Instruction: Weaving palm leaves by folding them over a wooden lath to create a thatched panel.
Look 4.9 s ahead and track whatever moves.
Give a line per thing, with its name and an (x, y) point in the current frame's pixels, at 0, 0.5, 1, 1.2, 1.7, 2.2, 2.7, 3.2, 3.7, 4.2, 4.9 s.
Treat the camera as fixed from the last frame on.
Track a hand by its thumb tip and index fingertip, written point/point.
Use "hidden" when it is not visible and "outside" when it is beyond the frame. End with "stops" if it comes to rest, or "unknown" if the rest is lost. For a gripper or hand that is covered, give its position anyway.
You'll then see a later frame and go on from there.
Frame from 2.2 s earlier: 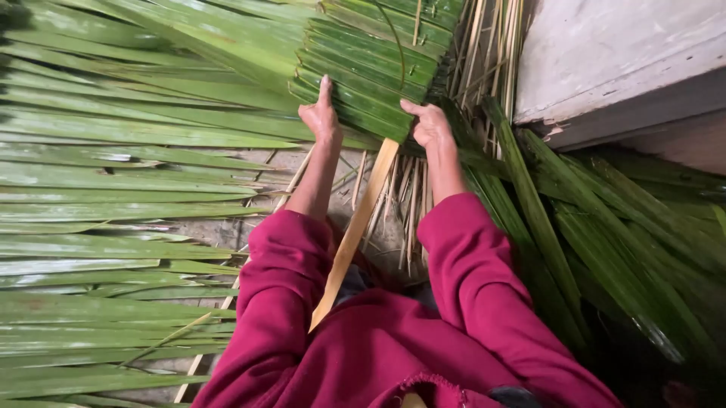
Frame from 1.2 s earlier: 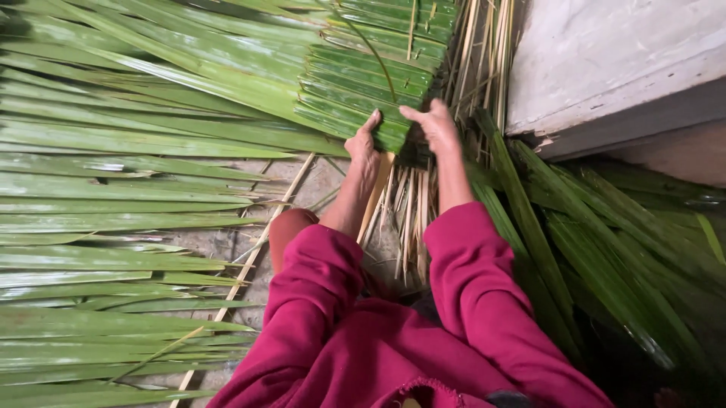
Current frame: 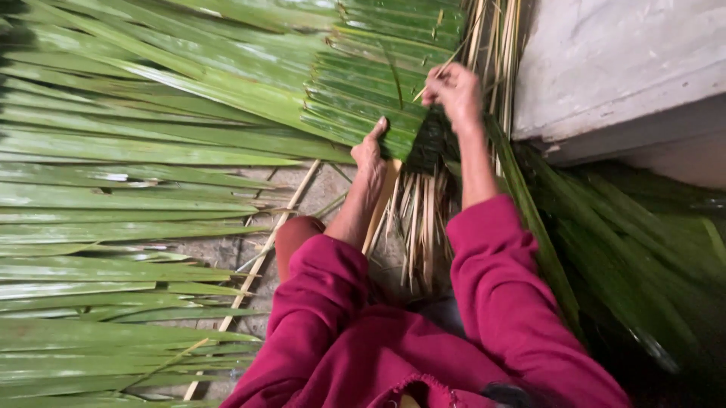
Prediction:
flat wooden lath: (380, 210) (381, 214) (380, 215) (378, 215) (377, 216) (375, 220) (368, 232) (367, 227) stops
thin stitching strip: (437, 75) (429, 107) (417, 76) (378, 94) (374, 85) (363, 91) (353, 79) (368, 89) (367, 83) (371, 89) (376, 106)
right hand: (429, 80)/(431, 72) (404, 113)/(407, 114) (400, 120)/(403, 120) (398, 122)/(403, 122) (395, 125)/(401, 122) (435, 132)/(440, 122) (426, 124)/(422, 116) (409, 155)/(411, 148) (402, 141)/(402, 137) (404, 141)/(408, 137) (382, 143)/(387, 141)

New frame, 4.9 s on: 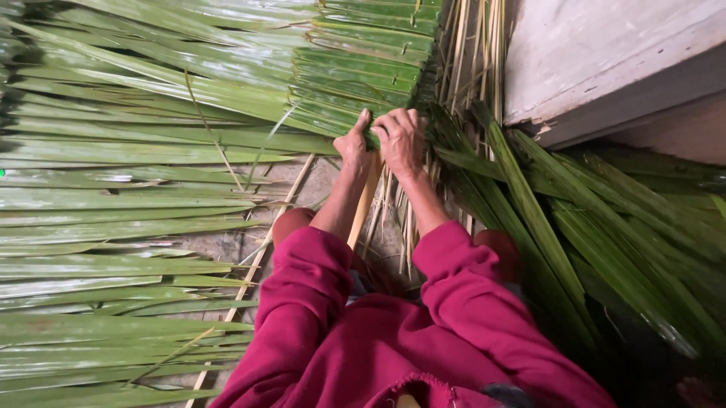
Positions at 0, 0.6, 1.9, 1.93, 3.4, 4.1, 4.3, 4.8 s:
thatched palm leaf panel: (361, 70) (360, 77) (356, 75) (356, 75) (357, 96) (361, 82) (358, 83) (358, 56)
flat wooden lath: (362, 213) (365, 207) (362, 205) (362, 205) (338, 258) (344, 256) (343, 254) (341, 240)
thin stitching strip: (363, 93) (377, 102) (376, 59) (375, 59) (363, 68) stops
left hand: (366, 115)/(359, 126) (364, 116)/(357, 127) (361, 114)/(363, 121) (362, 114)/(363, 121) (335, 178)/(327, 164) (351, 158)/(367, 118) (354, 154)/(367, 119) (363, 121)/(371, 92)
right hand: (372, 128)/(376, 126) (379, 108)/(380, 117) (395, 82)/(393, 78) (394, 82)/(392, 79) (368, 141)/(366, 135) (367, 147)/(369, 141) (367, 150)/(369, 143) (372, 124)/(371, 119)

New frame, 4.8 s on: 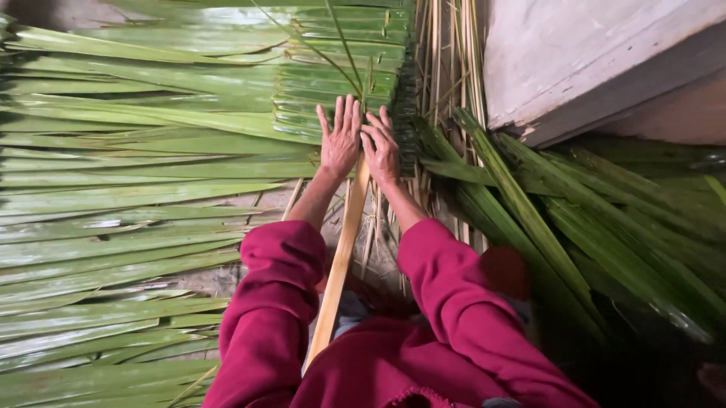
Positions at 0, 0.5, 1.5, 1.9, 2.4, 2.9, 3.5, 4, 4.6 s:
thatched palm leaf panel: (340, 70) (341, 84) (340, 82) (337, 82) (336, 82) (338, 84) stops
flat wooden lath: (343, 249) (342, 255) (336, 258) stops
thin stitching strip: (346, 48) (346, 48) (352, 82) (337, 84) (318, 81) (341, 73) (356, 78) (341, 72) (356, 81)
right hand: (361, 134)/(359, 129) (356, 140)/(361, 138) (339, 149)/(342, 140) (325, 158)/(333, 154) (314, 160)/(319, 158) (314, 153)/(316, 150) (330, 152)/(340, 129) (332, 146)/(344, 118) (346, 145)/(351, 139)

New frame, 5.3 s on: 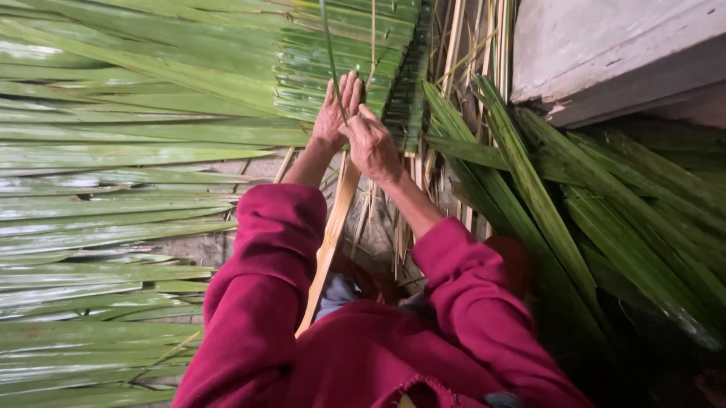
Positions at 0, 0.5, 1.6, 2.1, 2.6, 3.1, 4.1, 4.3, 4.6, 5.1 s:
thatched palm leaf panel: (343, 57) (343, 61) (341, 62) (342, 65) (341, 66) (341, 67) (345, 73) stops
flat wooden lath: (332, 233) (333, 236) (334, 234) (334, 235) (333, 234) (333, 235) (343, 223) (343, 230) (337, 242) (355, 197)
thin stitching strip: (332, 62) (354, 117) (354, 107) (352, 130) (311, 134) (291, 129) (346, 109) stops
pair of long green palm leaves: (535, 181) (535, 181) (535, 181) (535, 181) (535, 181) (535, 181) (535, 181) (531, 196) (534, 186) (540, 177)
left hand: (358, 112)/(358, 80) (349, 112)/(357, 80) (353, 107)/(354, 80) (355, 109)/(352, 81) (352, 107)/(352, 82) (352, 104)/(352, 81) (344, 113)/(355, 81) (345, 117)/(355, 82) (353, 122)/(351, 100) (383, 176)/(389, 165)
right hand: (343, 125)/(350, 132) (343, 125)/(344, 133) (356, 119)/(348, 123) (353, 142)/(344, 149) (340, 174)/(334, 185) (334, 184)/(330, 194) (485, 186)/(488, 178) (508, 190)/(528, 178) (526, 176)/(528, 170) (494, 160)/(490, 144)

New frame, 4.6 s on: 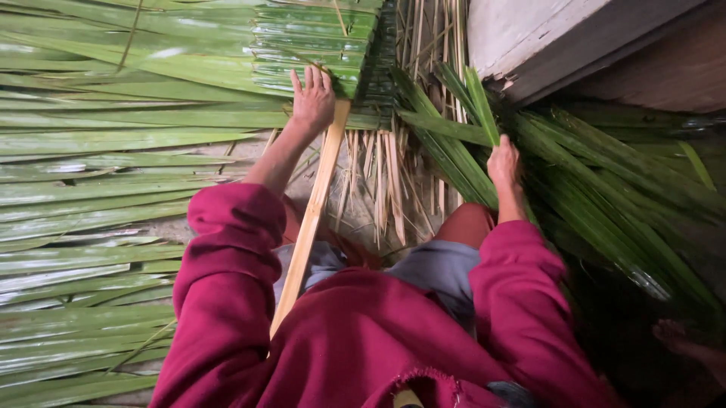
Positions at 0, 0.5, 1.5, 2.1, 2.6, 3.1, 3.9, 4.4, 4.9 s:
flat wooden lath: (310, 218) (317, 197) stops
pair of long green palm leaves: (505, 159) (509, 148) (490, 162) (472, 148) (471, 148) (454, 140) (396, 136) (382, 137) (377, 135)
left hand: (323, 96)/(321, 72) (356, 150)/(361, 140) (409, 95)/(409, 97) (419, 99)/(421, 103) (418, 103)/(419, 108) (316, 114)/(311, 119) (303, 103)/(301, 112) (304, 102)/(303, 111) (308, 103)/(307, 111)
right hand: (497, 150)/(500, 143) (466, 133)/(462, 117) (443, 109)/(452, 89) (435, 114)/(434, 74) (440, 119)/(438, 85) (383, 119)/(383, 96) (352, 112)/(380, 111) (338, 107)/(360, 116) (333, 106)/(359, 113)

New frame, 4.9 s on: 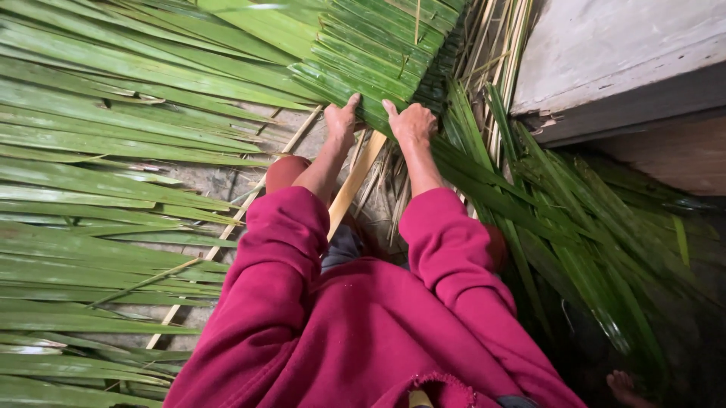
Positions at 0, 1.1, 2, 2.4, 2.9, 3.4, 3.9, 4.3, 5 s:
thatched palm leaf panel: (383, 48) (383, 48) (398, 36) (393, 33) (397, 34) (397, 34) (397, 34) (395, 31) (395, 37)
flat wooden lath: (348, 190) (348, 190) (347, 199) (354, 201) (354, 195) (354, 195) (354, 195) (359, 183) (363, 180)
pair of long green palm leaves: (440, 153) (432, 153) (400, 119) (378, 105) (357, 95) (354, 100) (347, 103) (349, 102) (354, 94)
left hand: (356, 94)/(351, 100) (372, 109)/(368, 116) (389, 106)/(366, 128) (372, 85)/(354, 91) (342, 62)/(338, 82) (340, 72)/(328, 87) (330, 85)/(330, 93) (333, 89)/(338, 100) (339, 76)/(345, 101)
right hand: (386, 105)/(407, 119) (386, 103)/(403, 116) (400, 95)/(400, 102) (407, 93)/(405, 95) (400, 101)/(400, 103) (399, 101)/(399, 105) (447, 82)/(444, 74) (437, 69)/(433, 57) (433, 78)/(433, 61)

